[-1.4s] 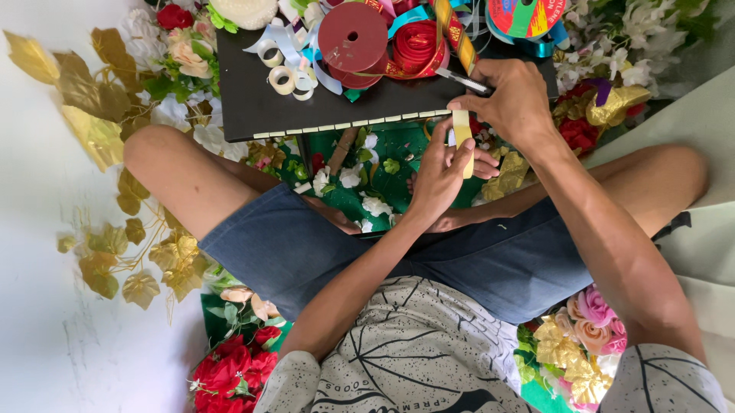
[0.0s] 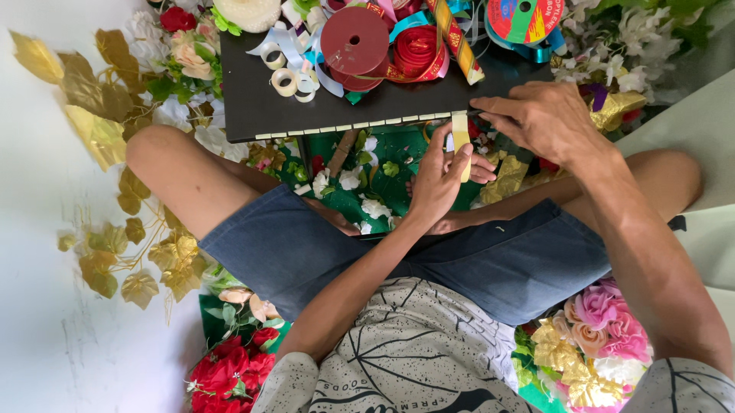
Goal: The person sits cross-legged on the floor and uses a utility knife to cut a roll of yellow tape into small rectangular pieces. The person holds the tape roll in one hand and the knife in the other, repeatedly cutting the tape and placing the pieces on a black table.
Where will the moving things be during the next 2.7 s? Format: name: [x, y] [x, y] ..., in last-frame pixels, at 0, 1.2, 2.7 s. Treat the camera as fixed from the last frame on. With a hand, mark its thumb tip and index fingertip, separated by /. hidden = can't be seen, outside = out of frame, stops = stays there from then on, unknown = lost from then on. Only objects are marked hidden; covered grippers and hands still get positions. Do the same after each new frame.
yellow tape roll: [462, 149] [477, 146] [477, 146]
left hand: [471, 147]/[463, 123] [488, 137]/[486, 125] [489, 145]/[484, 124]
right hand: [487, 117]/[475, 99] [473, 104]/[484, 95] [503, 93]/[501, 83]

